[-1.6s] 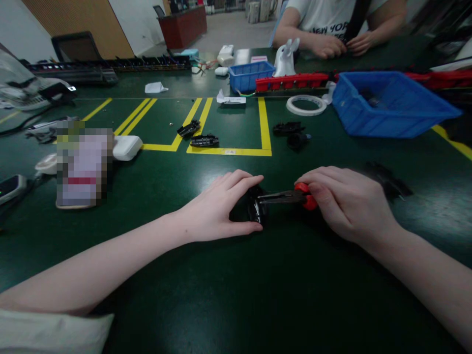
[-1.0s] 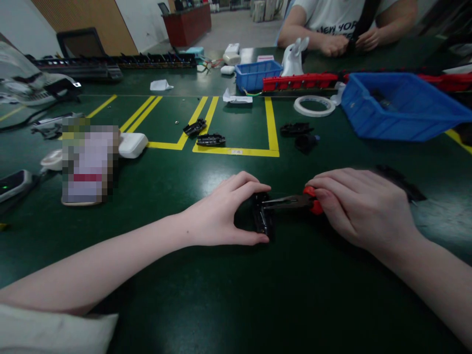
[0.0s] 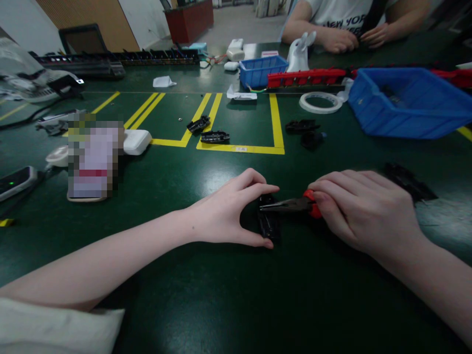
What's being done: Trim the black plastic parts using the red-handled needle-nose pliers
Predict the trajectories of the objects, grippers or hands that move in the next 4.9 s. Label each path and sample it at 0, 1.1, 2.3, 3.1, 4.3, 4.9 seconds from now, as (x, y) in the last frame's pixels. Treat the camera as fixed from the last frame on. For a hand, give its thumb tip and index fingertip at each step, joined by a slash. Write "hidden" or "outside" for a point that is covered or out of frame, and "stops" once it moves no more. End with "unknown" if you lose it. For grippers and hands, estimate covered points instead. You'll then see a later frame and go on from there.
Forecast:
red-handled needle-nose pliers: (307, 204) (307, 204) (322, 186) (315, 182) (298, 180) (307, 191)
left hand: (272, 251)/(286, 191) (272, 249)/(284, 193) (265, 245)/(269, 190) (269, 247)/(294, 181) (266, 234)/(278, 210) (267, 238)/(271, 209)
right hand: (314, 194)/(307, 195) (314, 194)/(309, 194) (323, 182)/(321, 178) (326, 169)/(321, 172) (308, 205)/(307, 177) (324, 219)/(329, 188)

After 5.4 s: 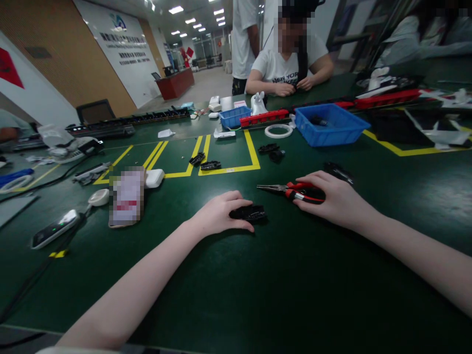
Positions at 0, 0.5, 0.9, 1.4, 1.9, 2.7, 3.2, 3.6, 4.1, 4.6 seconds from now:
red-handled needle-nose pliers: (291, 191) (286, 195) (286, 197) (288, 197) (288, 197) (288, 198) (291, 204) (293, 211) (293, 222) (289, 212)
black plastic part: (249, 213) (250, 216) (252, 218) (252, 218) (252, 218) (251, 214) (247, 216) (248, 220) (250, 227) (254, 234)
left hand: (253, 229)/(254, 205) (257, 230)/(256, 208) (275, 241)/(275, 220) unknown

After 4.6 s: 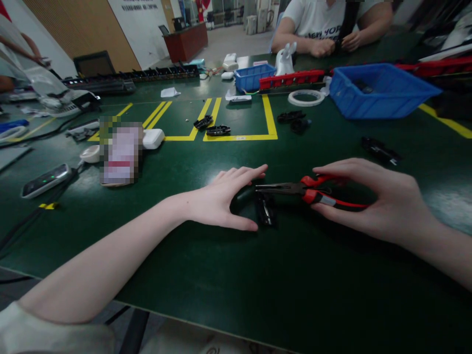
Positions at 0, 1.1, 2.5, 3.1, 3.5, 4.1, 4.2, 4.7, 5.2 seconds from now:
red-handled needle-nose pliers: (308, 191) (315, 195) (314, 198) (314, 200) (311, 199) (307, 192) (308, 192) (305, 191) (303, 192)
black plastic part: (265, 208) (259, 200) (257, 195) (258, 195) (260, 194) (255, 186) stops
left hand: (254, 224)/(273, 166) (261, 212)/(270, 193) (260, 207)/(258, 199) (260, 206)/(260, 198) (259, 201)/(263, 194) (257, 194)/(259, 190) (257, 192)/(260, 187) (257, 190)/(266, 175) (257, 194)/(266, 176)
right hand: (315, 200)/(311, 174) (322, 203)/(315, 180) (322, 208)/(317, 185) (320, 211)/(314, 190) (316, 209)/(309, 187) (314, 203)/(310, 185) (312, 202)/(311, 183) stops

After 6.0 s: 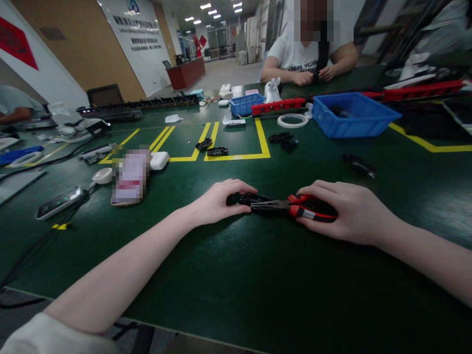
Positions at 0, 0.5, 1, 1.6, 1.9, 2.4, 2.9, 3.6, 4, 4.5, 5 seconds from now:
red-handled needle-nose pliers: (294, 206) (294, 207) (303, 199) (302, 198) (303, 197) (308, 197) (309, 198) (310, 195) (307, 192) (298, 200) (310, 194)
left hand: (250, 209)/(259, 194) (250, 210)/(259, 199) (250, 210)/(254, 206) (251, 210)/(255, 206) (251, 211)/(255, 203) (251, 211)/(259, 200) (256, 207)/(262, 203) (253, 199)/(259, 198) (244, 191)/(248, 192) (251, 207)/(253, 201) (247, 205)/(254, 200)
right hand: (301, 217)/(297, 197) (301, 218)/(297, 198) (307, 212)/(303, 194) (308, 209)/(302, 189) (307, 208)/(303, 185) (315, 203)/(309, 176) (312, 203)/(314, 177) (313, 201)/(317, 173) (312, 202)/(312, 170) (308, 203)/(299, 182) (316, 200)/(311, 173)

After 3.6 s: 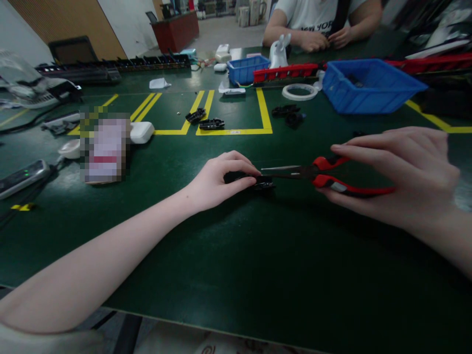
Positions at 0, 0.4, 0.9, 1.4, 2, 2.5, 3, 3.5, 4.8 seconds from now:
red-handled needle-nose pliers: (320, 174) (316, 170) (304, 180) (319, 173) (315, 179) (307, 205) (304, 210) (305, 199) (302, 181)
tiny metal pin: hidden hidden hidden hidden (254, 212) (254, 212) (251, 213) (250, 202) hidden
left hand: (253, 179)/(260, 177) (243, 169)/(247, 170) (251, 187)/(253, 181) (246, 185)/(253, 179) (247, 187)/(256, 174) (247, 185)/(253, 175) (245, 186)/(252, 177) (245, 186)/(251, 177) (247, 193)/(253, 180)
right hand: (321, 181)/(334, 147) (319, 182)/(329, 143) (313, 184)/(311, 158) (324, 180)/(326, 147) (323, 186)/(317, 155) (320, 209)/(302, 183) (318, 216)/(298, 190) (320, 205)/(302, 177) (313, 187)/(308, 159)

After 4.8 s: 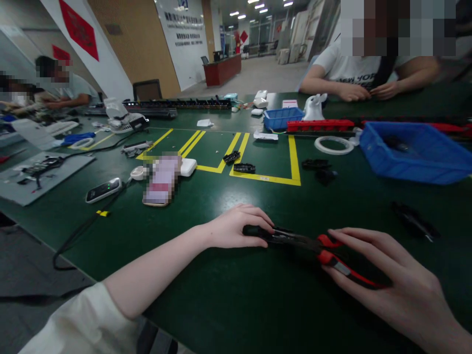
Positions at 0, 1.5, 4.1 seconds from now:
red-handled needle-nose pliers: (324, 251) (333, 251) (338, 254)
black plastic part: (270, 235) (279, 245) (285, 253)

